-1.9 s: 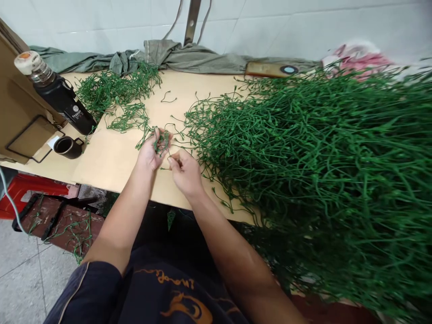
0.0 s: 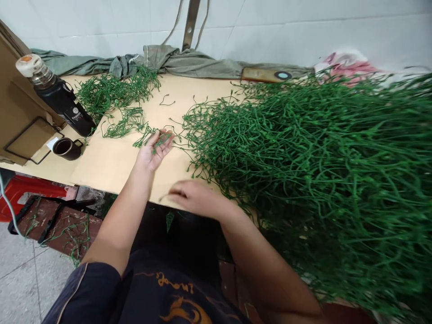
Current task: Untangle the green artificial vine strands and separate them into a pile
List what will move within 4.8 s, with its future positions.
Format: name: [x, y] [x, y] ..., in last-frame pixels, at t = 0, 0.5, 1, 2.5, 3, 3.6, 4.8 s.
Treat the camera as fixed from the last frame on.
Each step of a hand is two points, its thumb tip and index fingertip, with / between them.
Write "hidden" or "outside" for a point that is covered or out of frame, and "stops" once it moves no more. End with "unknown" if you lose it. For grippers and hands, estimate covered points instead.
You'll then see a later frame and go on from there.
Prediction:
green artificial vine strand: [159, 142] [165, 141] [171, 144] [175, 140] [181, 143] [177, 143] [176, 138]
left hand: [158, 133]/[164, 131] [165, 133]/[169, 133] [170, 134]/[172, 137] [185, 145]/[185, 148] [191, 150]/[188, 158] [181, 142]/[179, 139] [169, 135]/[167, 135]
right hand: [171, 196]/[173, 202] [175, 145]/[178, 139] unknown

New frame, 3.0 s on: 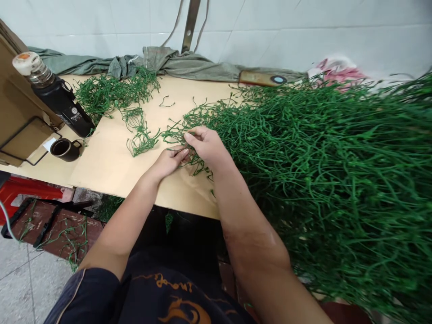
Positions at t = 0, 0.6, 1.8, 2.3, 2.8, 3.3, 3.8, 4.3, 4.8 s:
green artificial vine strand: [182, 144] [178, 144] [177, 139] [169, 142] [167, 149] [163, 140] [166, 144] [168, 146] [170, 144]
left hand: [192, 151]/[189, 159] [182, 143]/[180, 140] [170, 136]/[167, 136] [164, 132]/[165, 136] [162, 131]/[161, 135] [156, 131]/[156, 136] [169, 132]/[165, 137] [164, 132]/[163, 136] [163, 132]/[163, 136]
right hand: [181, 135]/[184, 139] [185, 140]/[185, 139] [189, 131]/[185, 141] [182, 144]/[179, 147] [179, 162]/[169, 166] [193, 140]/[186, 141] unknown

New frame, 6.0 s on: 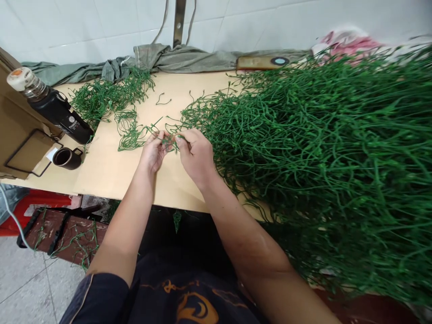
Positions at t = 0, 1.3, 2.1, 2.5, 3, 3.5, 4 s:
green artificial vine strand: [169, 141] [175, 150] [273, 187] hidden hidden hidden hidden
green artificial vine strand: hidden hidden hidden [211, 135] [207, 131] [214, 92] outside
left hand: [165, 131]/[165, 135] [155, 129]/[158, 135] [140, 129]/[147, 131] [179, 135]/[191, 146] [192, 148]/[191, 158] [189, 142]/[180, 152] [177, 140]/[169, 151]
right hand: [177, 138]/[171, 138] [182, 157]/[178, 165] [285, 125]/[248, 148] [219, 120]/[203, 130] [218, 114]/[200, 126] [209, 80]/[203, 99] outside/[351, 6]

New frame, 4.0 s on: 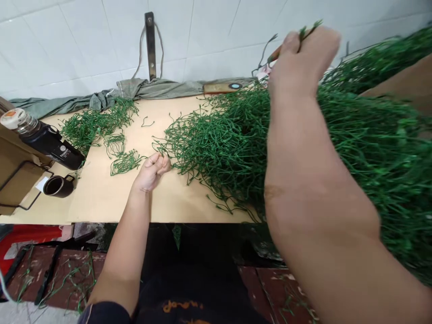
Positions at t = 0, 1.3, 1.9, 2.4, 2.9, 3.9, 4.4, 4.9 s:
left hand: [165, 160]/[160, 169] [168, 157]/[164, 168] [177, 157]/[168, 171] [186, 160]/[180, 173] [183, 171]/[185, 171] [179, 159]/[175, 168] [176, 164]/[179, 167] [184, 186]/[186, 188]
right hand: [298, 33]/[271, 56] [157, 155]/[156, 156] [168, 136]/[169, 143] [190, 99]/[192, 112] [194, 129]/[191, 135] [178, 162]/[173, 153] unknown

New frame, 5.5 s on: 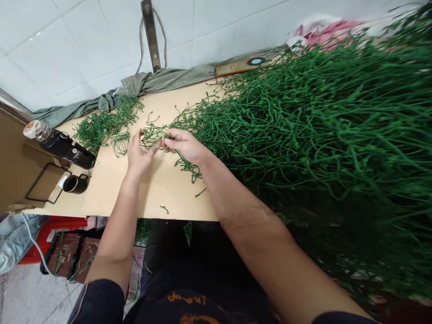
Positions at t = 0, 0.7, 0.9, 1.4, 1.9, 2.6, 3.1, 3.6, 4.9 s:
small tangled clump of green vine: [153, 137] [153, 137] [159, 138] [161, 138] [164, 140] [168, 140] [171, 133] [170, 131] [165, 137]
green artificial vine sprig: hidden hidden hidden hidden hidden [167, 160] [254, 229] hidden hidden
left hand: [159, 145]/[145, 131] [142, 140]/[132, 142] [148, 142]/[138, 140] [157, 148]/[144, 140] [168, 153]/[158, 141] [170, 168]/[166, 179] [228, 214]/[212, 224] [185, 143]/[174, 125] [178, 176]/[171, 195]
right hand: [158, 143]/[163, 144] [159, 138]/[166, 139] [163, 128]/[167, 138] [158, 134]/[167, 140] [161, 129]/[164, 139] [167, 136]/[168, 143] [173, 132]/[173, 137] [162, 130]/[165, 139] [165, 135]/[168, 139]

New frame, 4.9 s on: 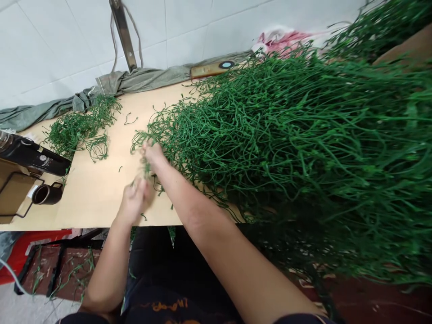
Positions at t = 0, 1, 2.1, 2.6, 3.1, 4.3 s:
small tangled clump of green vine: [142, 142] [132, 148] [135, 152] [131, 157] [136, 152] [146, 140]
left hand: [151, 184]/[147, 203] [132, 166]/[133, 174] [132, 159]/[133, 166] [130, 157]/[124, 170] [135, 162]/[127, 180] [145, 180]/[143, 191]
right hand: [143, 139]/[146, 144] [129, 152]/[134, 153] [132, 155]/[131, 156] [131, 165]/[135, 165] unknown

